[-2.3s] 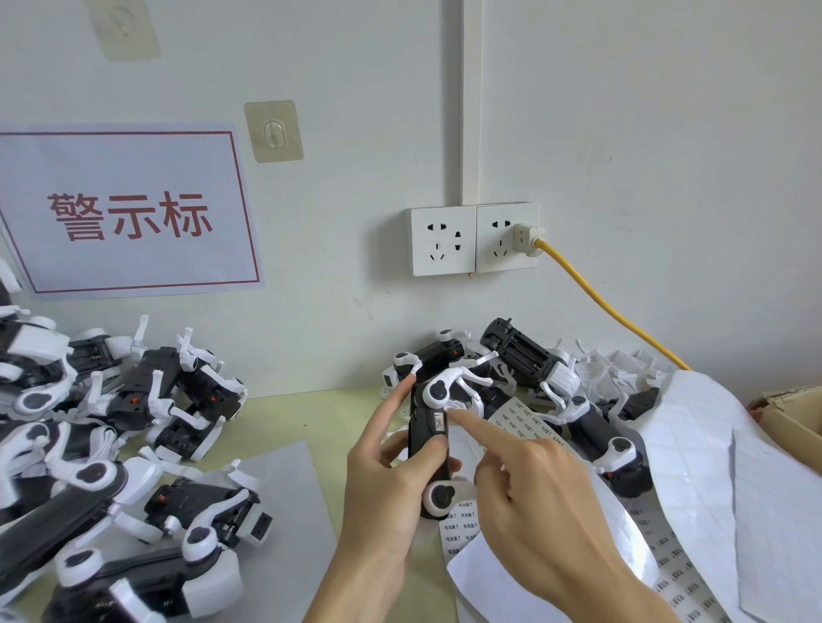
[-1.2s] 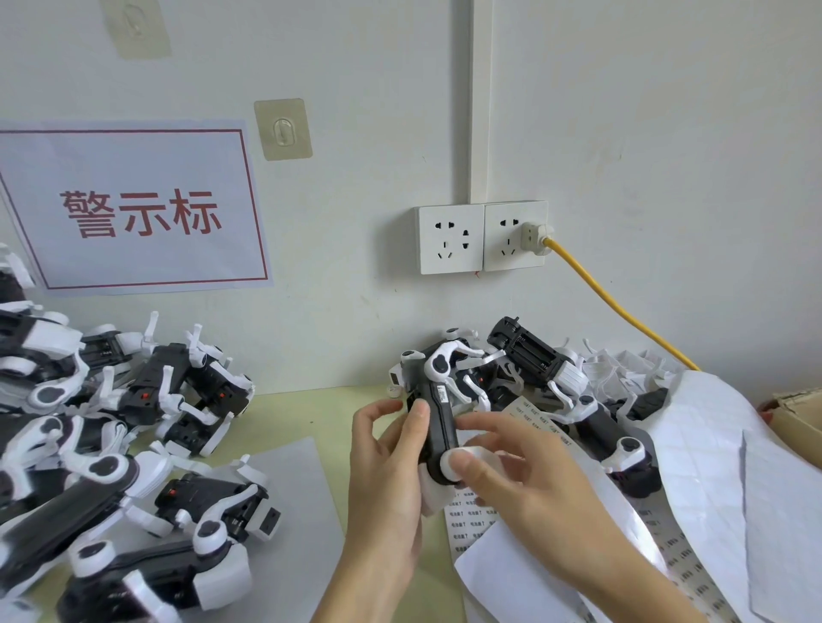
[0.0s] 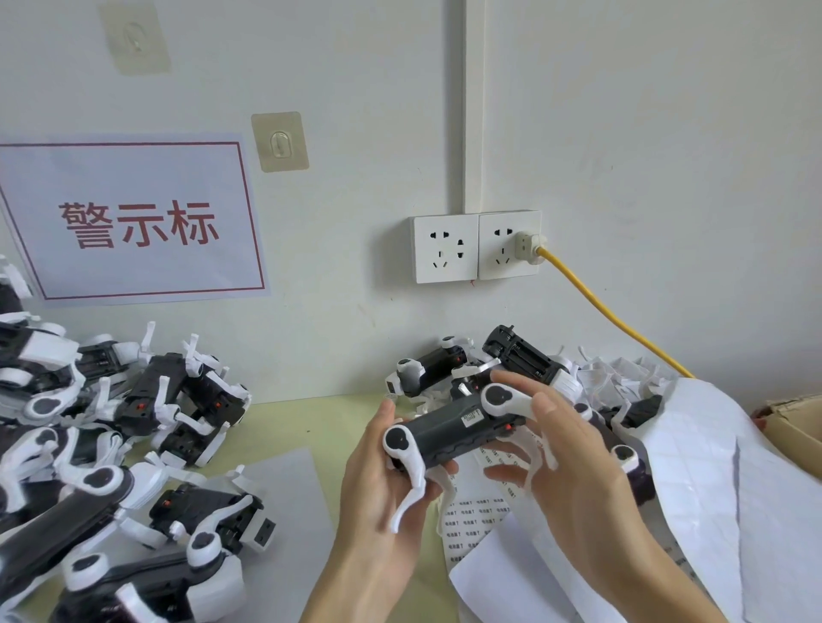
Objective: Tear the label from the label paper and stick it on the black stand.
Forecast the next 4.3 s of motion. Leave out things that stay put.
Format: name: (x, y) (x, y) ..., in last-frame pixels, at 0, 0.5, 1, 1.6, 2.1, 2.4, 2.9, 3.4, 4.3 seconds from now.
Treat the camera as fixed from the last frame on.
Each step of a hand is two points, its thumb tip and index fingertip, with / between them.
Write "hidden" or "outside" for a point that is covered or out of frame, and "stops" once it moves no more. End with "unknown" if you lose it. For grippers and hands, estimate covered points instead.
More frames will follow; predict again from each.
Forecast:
black stand with white legs: (455, 429) (456, 426) (487, 416) (618, 393) hidden hidden hidden hidden hidden
black stand with white legs: (149, 393) (149, 393) (149, 393) (149, 393) (149, 393) (149, 393) (149, 393) (231, 381) (374, 464)
white label sheet: (546, 527) (546, 527) (546, 527) (546, 527) (546, 527) (546, 527) (546, 527) (546, 527) (538, 500)
left hand: (398, 400)/(432, 433) (401, 407)/(429, 424) (413, 409)/(419, 404) (448, 440)/(480, 460) (437, 439)/(456, 431) (346, 378)/(343, 340) (227, 416)/(253, 377) (291, 362)/(255, 339) (440, 487)/(403, 463)
right hand: (533, 407)/(491, 379) (502, 431)/(487, 381) (540, 408)/(511, 390) (676, 374)/(640, 392) (616, 406)/(582, 385) (530, 441)/(501, 416) (526, 450)/(501, 422) (523, 452)/(496, 428) (543, 448)/(524, 414)

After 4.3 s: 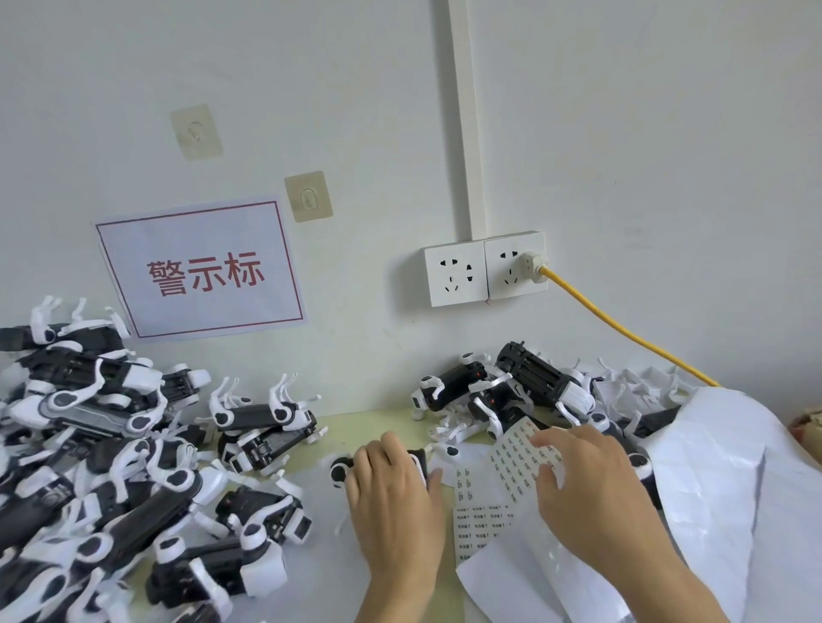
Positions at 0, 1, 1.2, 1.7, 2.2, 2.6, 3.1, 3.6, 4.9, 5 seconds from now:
black stand with white legs: (385, 469) (359, 485) (371, 448) (376, 443) (365, 450) stops
white label sheet: (546, 507) (535, 500) (530, 491) (531, 498) (513, 485) (514, 477) (511, 478) (514, 489) (513, 497) (512, 496)
left hand: (453, 493)/(416, 470) (376, 489)/(398, 470) (409, 463)/(413, 428) (418, 425)/(411, 399) (481, 437)/(496, 418) (505, 438)/(510, 406) (495, 437)/(500, 423) (498, 430)/(511, 435) (496, 439)/(512, 439) (498, 442)/(509, 442)
right hand: (543, 457)/(527, 425) (526, 466)/(528, 419) (517, 471)/(509, 421) (518, 471)/(511, 426) (503, 459)/(507, 421) (512, 431)/(507, 441) (511, 433)/(501, 445) (504, 441)/(488, 447) (501, 451)/(476, 456) (501, 450)/(473, 456)

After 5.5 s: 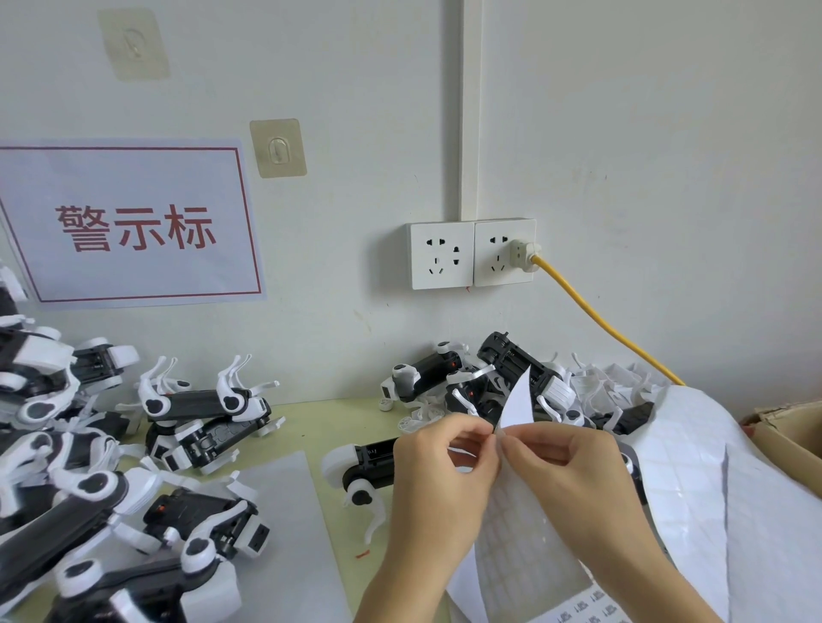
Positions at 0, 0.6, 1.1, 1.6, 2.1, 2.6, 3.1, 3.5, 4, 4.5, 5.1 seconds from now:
black stand with white legs: (381, 461) (381, 461) (381, 461) (381, 461) (381, 461) (381, 461) (396, 454) (400, 458) (424, 432) (451, 457) (462, 476)
white label sheet: (518, 501) (521, 499) (525, 500) (566, 509) (556, 577) stops
small printed label: hidden (495, 433) (496, 434) (464, 416) (457, 412) (457, 397) (505, 417) (504, 422) (489, 432) (491, 432) (491, 445)
left hand: (490, 436)/(508, 438) (487, 425)/(506, 436) (489, 426)/(506, 433) (450, 415)/(466, 420) (443, 411)/(456, 426) (452, 400)/(474, 415) (407, 429)/(408, 399) (396, 477)/(408, 415) (450, 435)/(430, 392) (481, 448)/(458, 377) (482, 470)/(483, 390)
right hand: (497, 439)/(488, 447) (504, 440)/(495, 450) (505, 443)/(497, 452) (570, 457)/(544, 432) (480, 486)/(425, 438) (479, 491)/(434, 397) (515, 436)/(502, 429) (515, 437)/(506, 433) (491, 435)/(492, 446) (494, 433)/(498, 445) (501, 446)/(503, 469)

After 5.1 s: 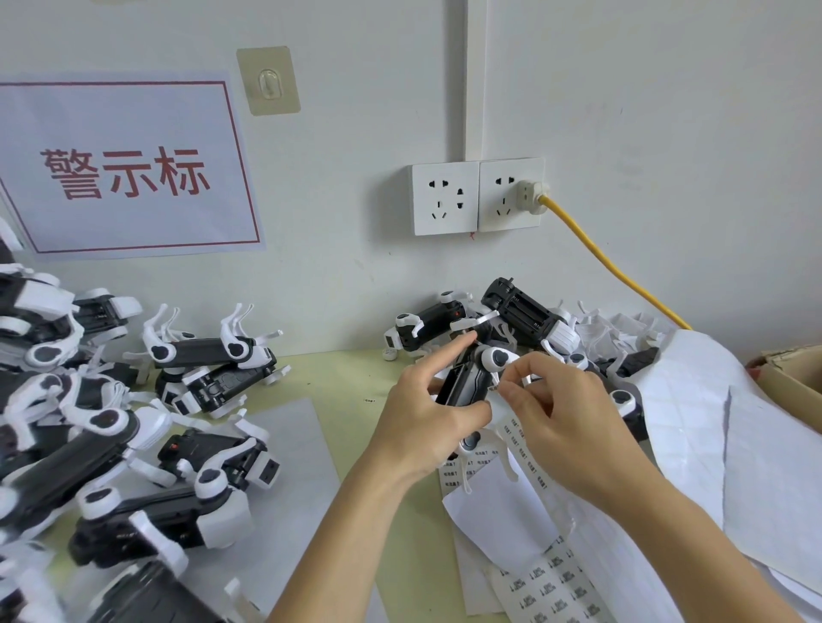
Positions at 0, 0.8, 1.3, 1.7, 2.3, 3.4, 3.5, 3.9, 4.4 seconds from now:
black stand with white legs: (465, 396) (466, 390) (465, 384) (467, 384) (467, 383) (451, 372) (452, 371) (444, 366) (444, 364)
small printed label: (495, 382) (487, 386) hidden hidden hidden (467, 365) (470, 362) (458, 358) (458, 353)
left hand: (485, 406)/(487, 329) (492, 390)/(480, 325) (493, 391)/(485, 323) (490, 394)/(488, 323) (493, 393)/(490, 321) (475, 387)/(463, 307) (475, 390)/(465, 306) (466, 376)/(449, 303) (469, 372)/(448, 301)
right hand: (505, 383)/(506, 403) (494, 383)/(495, 396) (491, 382)/(491, 389) (489, 387)/(487, 389) (490, 388)/(488, 388) (504, 408)/(461, 374) (506, 407)/(461, 364) (505, 416)/(456, 374) (504, 414)/(458, 348)

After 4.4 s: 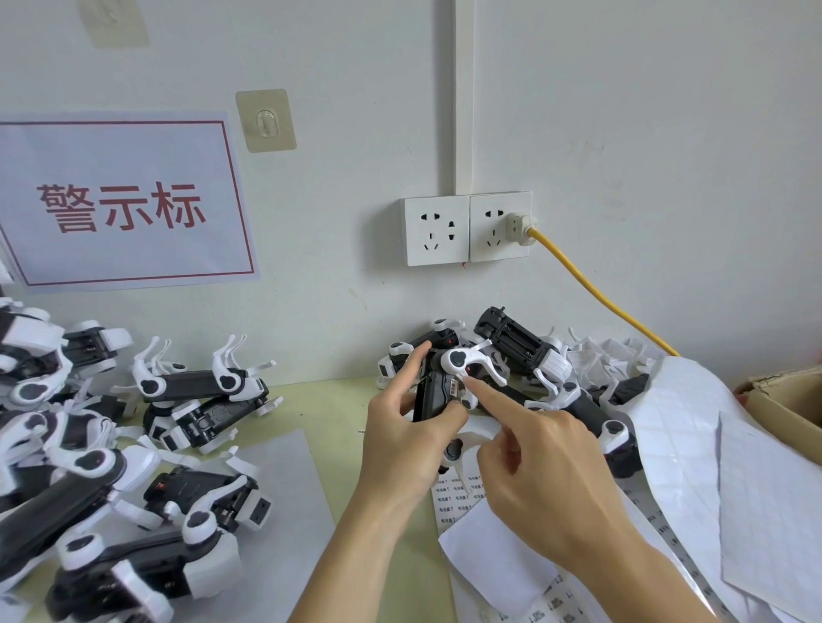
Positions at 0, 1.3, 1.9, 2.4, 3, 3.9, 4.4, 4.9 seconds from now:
black stand with white legs: (438, 403) (480, 424) (474, 429) (502, 380) (454, 378) (475, 369) (473, 367) (512, 401)
small printed label: (452, 387) (494, 407) (484, 410) (522, 371) (471, 387) (496, 371) (495, 373) (535, 404)
left hand: (463, 406)/(442, 335) (488, 416)/(499, 350) (488, 413)/(505, 384) (470, 383)/(463, 390) (391, 363)/(414, 362) (412, 359)/(411, 373) (413, 358)/(432, 354) (446, 391)/(460, 389)
right hand: (499, 449)/(452, 382) (512, 380)/(497, 338) (503, 381)/(484, 371) (571, 351)/(557, 328) (502, 388)/(522, 347) (544, 364)/(521, 331) (556, 368)/(531, 331) (567, 391)/(558, 390)

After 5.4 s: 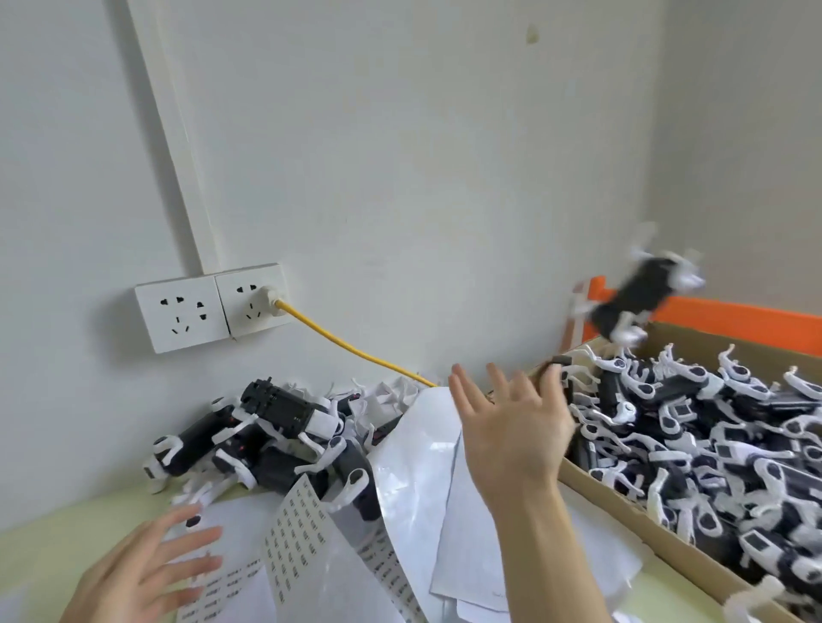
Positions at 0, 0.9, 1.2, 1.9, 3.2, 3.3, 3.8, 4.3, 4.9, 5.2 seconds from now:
black stand with white legs: outside outside outside (77, 503) (88, 557) stops
white label sheet: (324, 565) (324, 565) (324, 565) (330, 555) (244, 523) (234, 527) (230, 527) (256, 538) (262, 557) (264, 562)
left hand: (172, 518)/(212, 520) outside outside (58, 471)/(53, 512) (153, 518)/(172, 515) (140, 518)/(157, 515) (139, 513)/(156, 512) (195, 514)/(190, 517) (188, 512)/(201, 513) (183, 513)/(200, 519)
right hand: (538, 361)/(501, 364) (320, 434)/(285, 447) (311, 439)/(274, 452) (304, 469)/(274, 466) (224, 506)/(211, 484) (220, 519)/(188, 519) (215, 518)/(184, 525) (202, 508)/(205, 531) (191, 522)/(177, 547) (197, 524)/(180, 552)

